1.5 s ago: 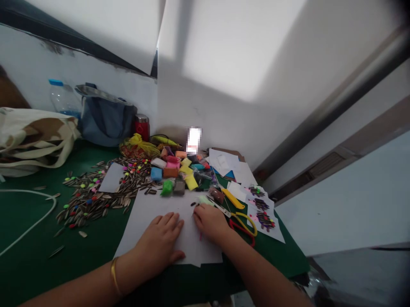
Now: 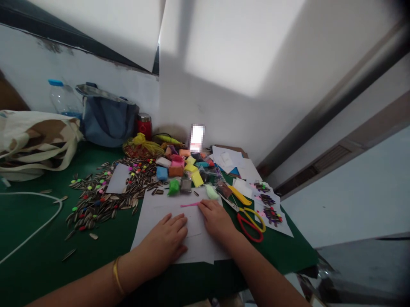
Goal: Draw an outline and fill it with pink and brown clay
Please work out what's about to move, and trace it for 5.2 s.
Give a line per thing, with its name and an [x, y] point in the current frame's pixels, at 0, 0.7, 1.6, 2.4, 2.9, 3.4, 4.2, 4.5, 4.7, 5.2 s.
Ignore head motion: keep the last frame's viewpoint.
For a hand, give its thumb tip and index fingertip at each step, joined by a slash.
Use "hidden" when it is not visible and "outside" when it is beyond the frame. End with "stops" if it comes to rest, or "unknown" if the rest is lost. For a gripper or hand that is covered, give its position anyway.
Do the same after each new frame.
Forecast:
black pen: hidden hidden hidden hidden hidden hidden [206, 200] [200, 192] [198, 191] [190, 197]
black pen cap: hidden hidden hidden hidden hidden hidden [206, 209] [196, 200] [191, 196] [171, 216]
left hand: [184, 247]/[187, 235] [185, 246]/[188, 236] [185, 246]/[188, 235] [186, 246]/[188, 235] [182, 225]/[185, 223] [150, 189]/[150, 188] [186, 256]/[199, 234] [189, 260]/[201, 232] [191, 258]/[201, 230] [181, 214]/[175, 223]
right hand: [206, 215]/[197, 205] [212, 202]/[209, 201] [211, 200]/[207, 199] [214, 192]/[213, 194] [184, 223]/[179, 231] [218, 186]/[215, 185] [204, 189]/[203, 193] [200, 185]/[200, 186] [201, 186]/[204, 188] [190, 197]/[185, 196]

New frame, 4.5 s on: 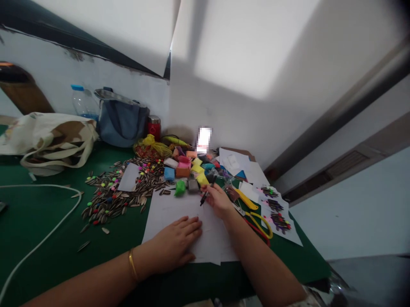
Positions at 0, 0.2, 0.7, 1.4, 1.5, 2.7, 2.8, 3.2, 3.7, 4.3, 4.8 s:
black pen: [207, 193] [204, 192] [197, 197] [215, 207] [219, 205] [194, 224] [193, 225] [192, 226] [192, 225] [195, 221] [197, 222]
black pen cap: [202, 200] [198, 197] [178, 215] hidden hidden hidden hidden hidden hidden hidden hidden
left hand: [195, 259]/[207, 232] [196, 258]/[207, 231] [188, 213]/[182, 222] [174, 228]/[178, 210] [174, 227]/[178, 210] [170, 212]/[174, 206] stops
right hand: [207, 187]/[207, 187] [208, 187]/[210, 190] [197, 197]/[193, 196] [208, 201]/[206, 196] [212, 198]/[209, 191] [182, 224]/[182, 226] [182, 225]/[182, 227] [180, 227]/[180, 228] [183, 226]/[182, 228] [186, 219]/[186, 222] [186, 221]/[186, 223]

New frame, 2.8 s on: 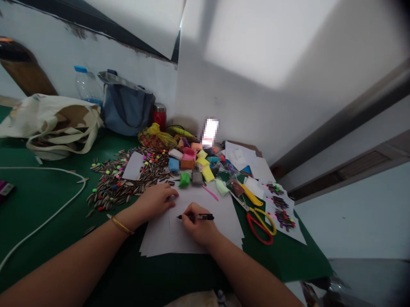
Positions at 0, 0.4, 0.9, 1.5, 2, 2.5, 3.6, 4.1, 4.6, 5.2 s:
black pen: [196, 217] [195, 218] [196, 217] [198, 213] [200, 214] [195, 219] [195, 219] [198, 219] [202, 216] [205, 212]
right hand: [185, 217]/[185, 218] [183, 218]/[183, 219] [186, 217]/[185, 219] [189, 211]/[189, 213] [190, 212]/[189, 214] [184, 220]/[183, 220] [184, 220]/[183, 220] [187, 220]/[185, 221] [193, 217]/[191, 219] [196, 214]/[196, 217]

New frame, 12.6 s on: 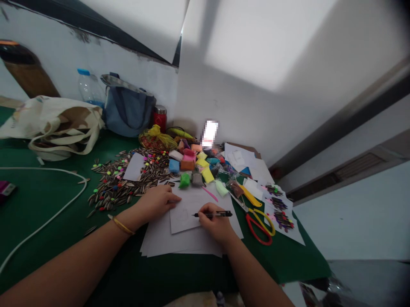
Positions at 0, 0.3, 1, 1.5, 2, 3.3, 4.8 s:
black pen: [213, 214] [209, 216] [216, 210] [218, 207] [221, 203] [202, 211] [207, 209]
right hand: [201, 213]/[200, 214] [197, 216]/[195, 218] [206, 211]/[205, 215] [212, 206]/[210, 210] [212, 199]/[210, 197] [194, 210]/[189, 208] [197, 207]/[192, 202]

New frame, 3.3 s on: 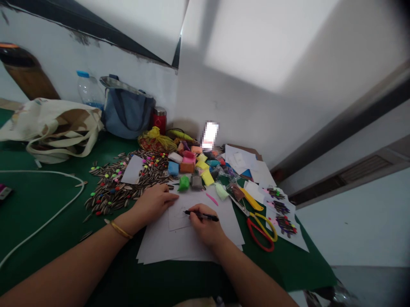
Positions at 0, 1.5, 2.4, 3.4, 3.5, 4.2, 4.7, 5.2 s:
black pen: [202, 216] [207, 214] [199, 220] [198, 220] [198, 220] [200, 219] [201, 219] [217, 212]
right hand: [193, 214]/[189, 212] [196, 212]/[192, 206] [189, 220]/[184, 218] [189, 220]/[184, 218] [189, 220]/[184, 218] [191, 218]/[187, 216] [191, 218]/[187, 217] [206, 209]/[202, 204]

